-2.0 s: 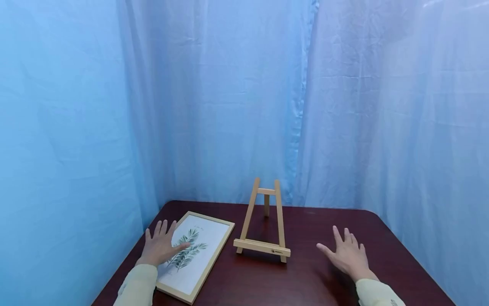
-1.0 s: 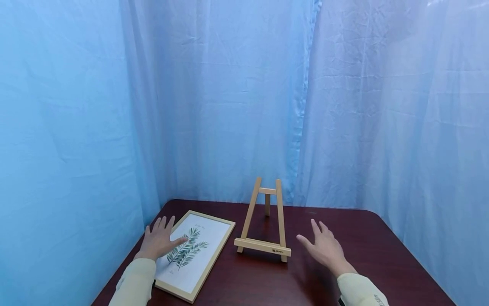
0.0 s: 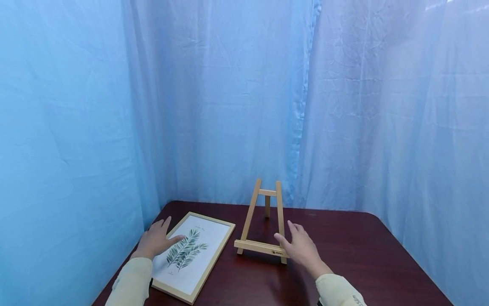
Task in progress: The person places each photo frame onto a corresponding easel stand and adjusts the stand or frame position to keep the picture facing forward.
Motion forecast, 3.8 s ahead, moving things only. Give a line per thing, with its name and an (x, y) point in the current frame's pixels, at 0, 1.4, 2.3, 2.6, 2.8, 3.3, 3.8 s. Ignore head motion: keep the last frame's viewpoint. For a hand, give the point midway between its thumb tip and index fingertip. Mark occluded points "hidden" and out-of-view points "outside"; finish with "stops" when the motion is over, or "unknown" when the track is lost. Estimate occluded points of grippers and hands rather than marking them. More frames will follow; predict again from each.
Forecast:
left hand: (181, 226) (167, 232) (162, 239) (161, 241) (161, 242) (158, 247) (158, 254)
right hand: (285, 226) (252, 236) (235, 251) (232, 254) (228, 257) (222, 263) (223, 264)

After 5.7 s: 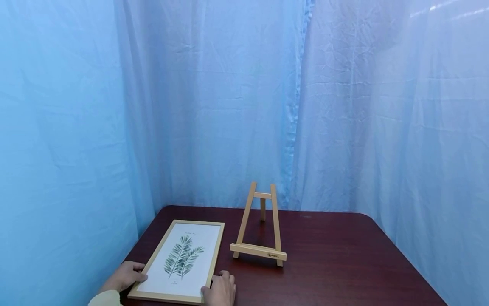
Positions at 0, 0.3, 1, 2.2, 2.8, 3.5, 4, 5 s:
wooden photo frame with leaf print: (183, 258) (183, 257) (187, 245) (192, 218) (195, 208) (201, 200) (207, 195) (224, 191)
right hand: (211, 283) (213, 278) (220, 263) (226, 245) (231, 236) (238, 228) (244, 225) (260, 222)

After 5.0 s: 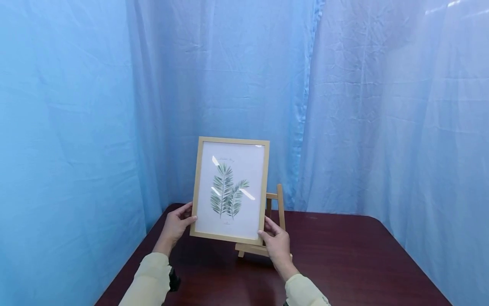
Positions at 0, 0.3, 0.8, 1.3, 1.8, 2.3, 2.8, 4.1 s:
wooden photo frame with leaf print: (230, 190) (235, 190) (244, 190) (252, 192) (260, 192) (264, 193) (268, 197) (267, 204)
left hand: (200, 208) (205, 208) (213, 208) (221, 208) (228, 208) (233, 208) (237, 210) (238, 217)
right hand: (265, 222) (270, 223) (279, 222) (287, 224) (293, 224) (298, 226) (302, 228) (300, 234)

